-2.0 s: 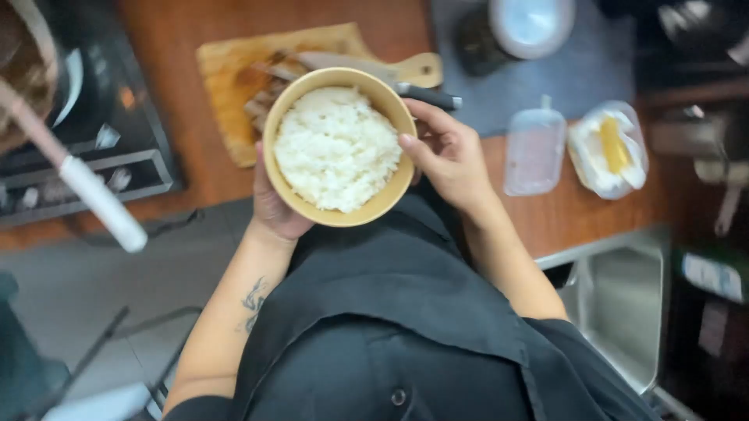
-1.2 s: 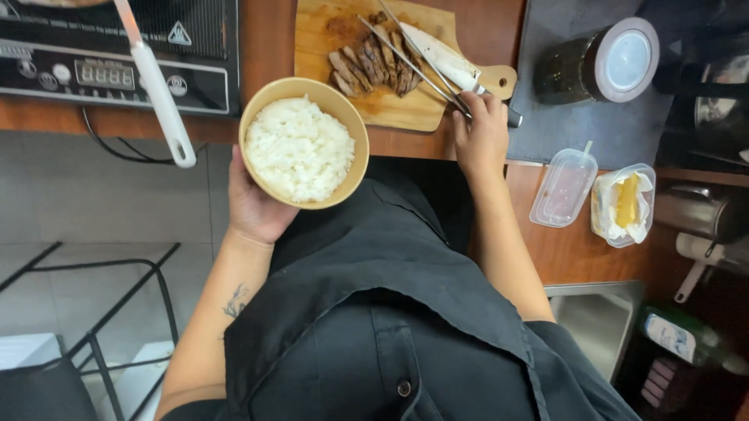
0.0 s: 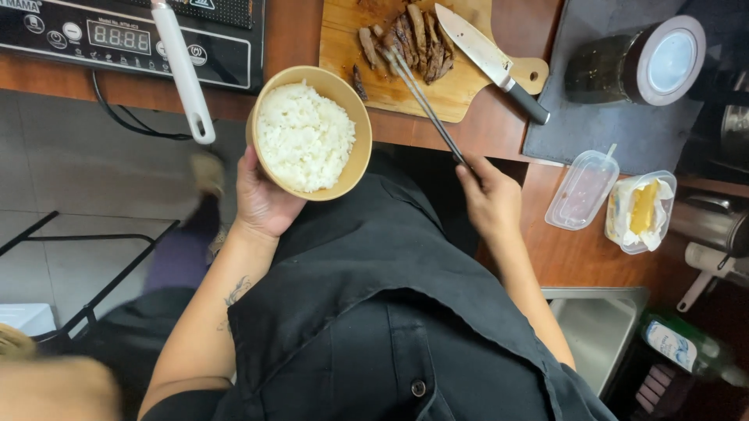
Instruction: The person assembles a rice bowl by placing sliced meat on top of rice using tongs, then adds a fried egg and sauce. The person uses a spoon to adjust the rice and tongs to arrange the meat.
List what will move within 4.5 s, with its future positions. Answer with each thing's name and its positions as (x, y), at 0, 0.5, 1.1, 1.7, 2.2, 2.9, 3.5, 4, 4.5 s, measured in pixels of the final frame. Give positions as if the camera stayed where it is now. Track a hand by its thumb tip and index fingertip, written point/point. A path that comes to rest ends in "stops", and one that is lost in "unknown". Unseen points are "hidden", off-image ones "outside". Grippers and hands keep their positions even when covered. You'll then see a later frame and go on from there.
paper bowl of rice: (311, 132) (332, 113) (322, 111) (323, 107) (303, 113) (315, 98) (330, 98) (320, 112) (295, 136)
long metal tongs: (428, 111) (378, 192) (380, 196) (375, 192) (421, 104) (377, 173) (382, 182) (453, 110) (410, 125)
short browned meat slice: (389, 55) (297, 148) (294, 157) (286, 150) (275, 154) (286, 142) (288, 144) (281, 151) (262, 177)
pale brown meat slice: (369, 47) (369, 47) (369, 47) (369, 47) (369, 47) (300, 133) (304, 141) (294, 154) (275, 176)
left hand: (243, 138)/(284, 112) (240, 110)/(308, 81) (240, 116)/(294, 84) (241, 111)/(294, 82) (225, 115)/(279, 84) (235, 99)/(289, 77) (250, 97)/(298, 81) (249, 108)/(301, 85) (223, 141)/(268, 113)
right hand: (460, 169)/(458, 154) (445, 233)/(436, 212) (452, 236)/(446, 214) (447, 234)/(438, 213) (457, 158)/(460, 145) (445, 218)/(438, 199) (451, 227)/(441, 207) (498, 176)/(498, 158) (455, 171)/(455, 160)

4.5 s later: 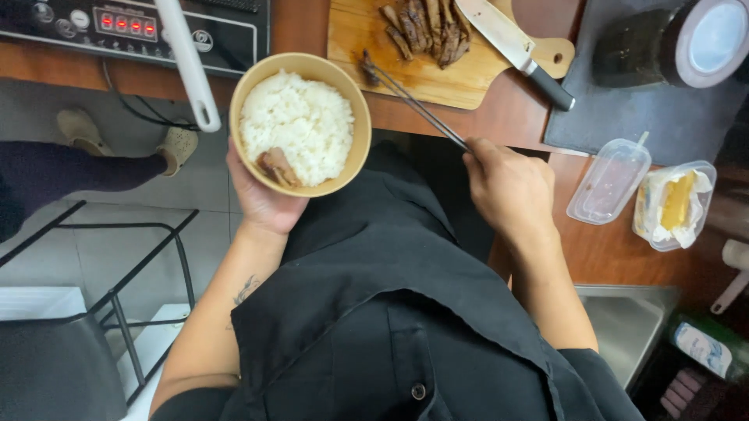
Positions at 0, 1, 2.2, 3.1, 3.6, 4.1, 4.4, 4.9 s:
paper bowl of rice: (301, 124) (321, 92) (322, 83) (320, 79) (339, 68) (344, 75) (332, 80) (326, 80)
long metal tongs: (421, 111) (465, 107) (395, 164) (474, 108) (436, 149) (425, 151) (491, 89) (487, 94)
short browned meat slice: (268, 166) (282, 137) (285, 131) (288, 123) (298, 109) (302, 121) (294, 125) (292, 124)
pale brown meat slice: (282, 166) (300, 138) (302, 130) (305, 123) (317, 111) (319, 122) (310, 125) (308, 124)
dark charred meat slice: (370, 68) (314, 133) (316, 126) (318, 120) (332, 105) (335, 115) (326, 117) (322, 116)
brown meat slice: (399, 43) (399, 43) (323, 118) (329, 111) (346, 101) (350, 110) (341, 109) (337, 107)
wide browned meat slice: hidden hidden hidden (412, 31) (356, 83) (359, 94) (354, 96) (347, 95)
left hand: (227, 129)/(273, 100) (247, 106)/(299, 65) (243, 89)/(294, 62) (251, 95)/(298, 61) (267, 74)/(320, 38) (265, 79)/(317, 43) (262, 82)/(311, 53) (259, 93)/(306, 56)
right hand: (469, 159)/(469, 148) (517, 177)/(520, 158) (463, 217)/(454, 200) (528, 180)/(528, 168) (502, 210)/(504, 188) (490, 211)/(484, 194) (525, 150)/(534, 142) (536, 162)/(539, 148)

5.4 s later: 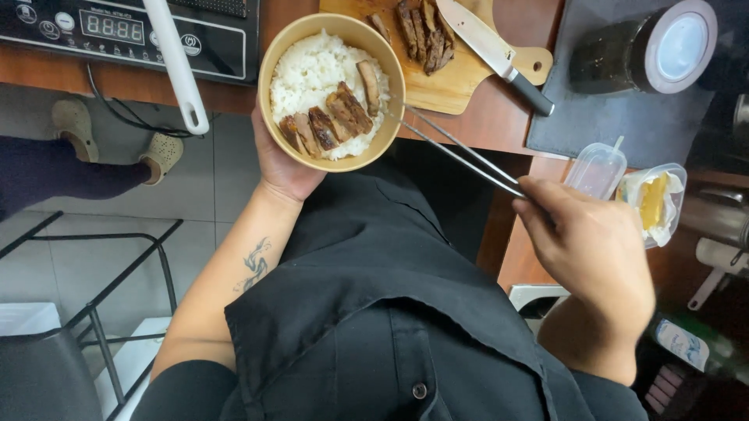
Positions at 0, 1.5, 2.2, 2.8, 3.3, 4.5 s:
paper bowl of rice: (331, 91) (339, 83) (337, 84) (323, 83) (336, 79) (343, 81)
long metal tongs: (459, 150) (452, 148) (447, 144) (469, 99) (444, 137) (455, 133)
short browned meat slice: (290, 133) (297, 125) (292, 126) (285, 125) (294, 120) (297, 117)
thick browned meat slice: hidden hidden hidden (415, 28) (379, 68) (391, 78)
left hand: (260, 94)/(307, 62) (264, 83)/(314, 54) (262, 77)/(314, 52) (248, 78)/(300, 54) (264, 86)/(314, 49) (270, 82)/(321, 50)
right hand: (523, 204)/(526, 186) (515, 205)/(514, 193) (515, 207)/(516, 189) (502, 148)/(508, 142) (503, 192)/(502, 179) (517, 188)/(522, 188)

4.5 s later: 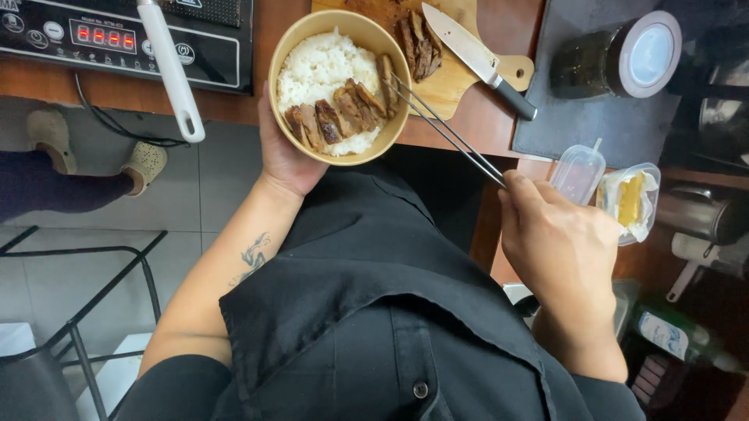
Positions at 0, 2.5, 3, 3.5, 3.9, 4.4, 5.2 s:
paper bowl of rice: (339, 88) hidden hidden (322, 83) (328, 83) (325, 84) (316, 88)
long metal tongs: (451, 136) (444, 150) (481, 90) (470, 121) (442, 138) (448, 143) (469, 106)
short browned meat slice: (295, 123) hidden hidden (279, 117) (285, 119) (280, 122) (274, 123)
pale brown meat slice: (311, 126) hidden hidden (295, 121) (301, 122) (297, 125) (291, 127)
dark charred meat slice: (328, 122) hidden hidden (312, 115) (317, 117) (315, 119) (309, 122)
brown meat slice: (343, 118) hidden hidden (328, 112) (332, 114) (332, 116) (324, 116)
wide browned meat slice: (357, 106) hidden hidden (340, 100) (346, 100) (345, 102) (337, 103)
narrow pale meat slice: (371, 99) (362, 90) (358, 91) (353, 91) (359, 92) (359, 93) (350, 97)
thick browned meat slice: (387, 84) hidden hidden (370, 79) (377, 72) (375, 71) (366, 80)
small brown meat slice: hidden hidden (411, 40) (401, 50) (367, 79) (369, 83) (355, 88)
right hand: (511, 187)/(516, 187) (514, 203)/(519, 193) (518, 141)/(528, 149) (520, 177)/(524, 160) (502, 195)/(505, 182) (505, 204)/(509, 188) (498, 154)/(507, 154)

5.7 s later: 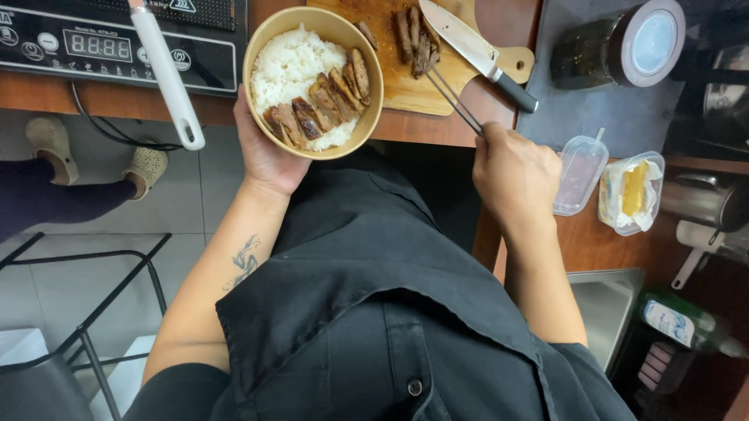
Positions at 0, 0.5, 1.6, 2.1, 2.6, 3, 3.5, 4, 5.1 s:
paper bowl of rice: (314, 83) (324, 79) (315, 82) (317, 76) (314, 73) (316, 73) (327, 74) (325, 76) (354, 93)
long metal tongs: (456, 99) (416, 151) (416, 164) (426, 160) (464, 83) (456, 117) (413, 165) (399, 159) (423, 150)
short browned meat slice: (275, 123) (284, 119) (275, 124) (278, 117) (277, 115) (278, 113) (287, 112) (286, 114) (309, 131)
pale brown meat slice: (290, 125) (301, 120) (293, 124) (294, 118) (293, 117) (295, 115) (304, 113) (302, 115) (325, 134)
dark charred meat slice: (307, 118) (316, 114) (308, 117) (311, 111) (311, 111) (311, 108) (318, 108) (315, 106) (339, 132)
wide browned meat slice: (334, 97) hidden (339, 94) (340, 87) (339, 87) (338, 86) (348, 84) (346, 83) (370, 110)
narrow pale meat slice: (345, 90) (354, 85) (350, 85) (352, 78) (348, 79) (348, 77) (359, 74) (357, 73) (381, 102)
thick browned meat slice: (360, 72) (369, 68) (364, 66) (368, 59) (363, 61) (361, 59) (374, 56) (371, 54) (397, 83)
small brown meat slice: (351, 80) (362, 74) (359, 72) (361, 67) (354, 70) (355, 68) (367, 63) (363, 60) (387, 92)
long brown meat slice: (420, 53) (336, 94) (331, 113) (332, 111) (330, 108) (331, 107) (340, 97) (339, 99) (362, 131)
thin brown meat slice: hidden (413, 28) (413, 28) (413, 28) (413, 28) (385, 50) (335, 113) (328, 111) (350, 136)
left hand: (236, 75)/(288, 55) (252, 86)/(298, 53) (240, 92)/(288, 51) (243, 87)/(292, 43) (246, 85)/(290, 46) (245, 80)/(293, 44) (255, 79)/(301, 41) (253, 84)/(299, 46) (282, 91)/(325, 61)
right hand: (482, 144)/(489, 141) (487, 206)/(487, 189) (484, 218)/(486, 198) (496, 211)/(498, 193) (495, 132)/(503, 137) (510, 172)/(512, 159) (477, 211)/(476, 193) (463, 212)/(462, 194) (499, 193)/(499, 182)

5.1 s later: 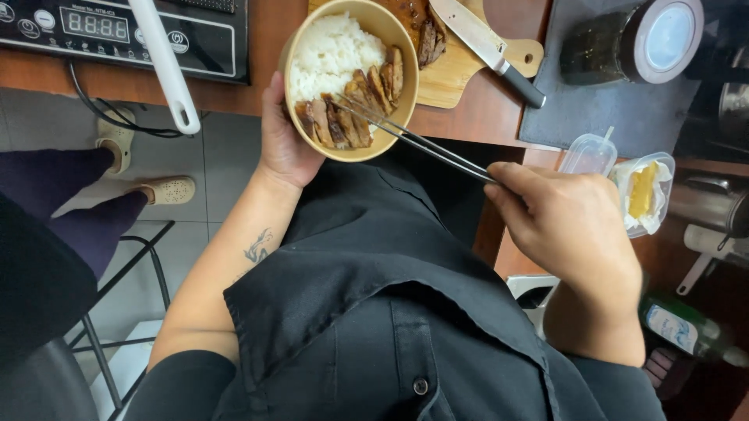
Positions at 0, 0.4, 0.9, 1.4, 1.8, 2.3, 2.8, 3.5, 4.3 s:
paper bowl of rice: (351, 81) (343, 86) (361, 113) (376, 112) (383, 116) (379, 112) (379, 109) stops
long metal tongs: (421, 141) (458, 121) (418, 134) (432, 136) (448, 125) (445, 119) (471, 127) (451, 146) (449, 156)
short browned meat slice: (304, 118) (293, 119) (305, 123) (317, 126) (329, 128) (318, 125) stops
pale brown meat slice: (321, 122) (308, 123) (317, 133) (330, 134) (340, 139) (333, 134) stops
dark charred meat slice: (335, 120) (322, 125) (330, 135) (342, 138) (351, 142) (348, 127) (348, 121) (352, 119) (349, 124)
wide browned meat slice: (367, 98) (363, 108) (374, 137) (385, 137) (393, 139) (392, 138) (392, 136) (391, 127) (391, 128)
narrow pale meat slice: (379, 90) (376, 104) (389, 139) (402, 138) (407, 141) (406, 139) (406, 136) (405, 126) (405, 126)
thick browned meat slice: (396, 71) (397, 93) (413, 132) (426, 129) (428, 131) (429, 128) (429, 127) (429, 117) (428, 118)
small brown meat slice: (387, 81) (386, 99) (401, 136) (415, 133) (417, 137) (418, 133) (417, 132) (417, 121) (416, 122)
long brown meat slice: (359, 120) (349, 129) (354, 153) (367, 156) (376, 156) (371, 152) (372, 150) stops
thin brown meat slice: (348, 126) (338, 132) (343, 152) (356, 155) (364, 154) (358, 146) (358, 143) (362, 139) (358, 147)
left hand: (276, 76)/(323, 46) (267, 77)/(327, 49) (290, 84)/(351, 68) (306, 77)/(365, 67) (318, 82)/(370, 75) (307, 79)/(367, 67) (307, 79)/(365, 65) (309, 77)/(363, 65) (306, 84)/(358, 64)
right hand: (498, 187)/(498, 176) (513, 169)/(502, 142) (495, 142)/(489, 140) (515, 137)/(509, 131) (540, 130)/(535, 120) (524, 131)/(524, 126) (542, 144)/(538, 139) (535, 164)/(535, 160) (531, 170)/(534, 172)

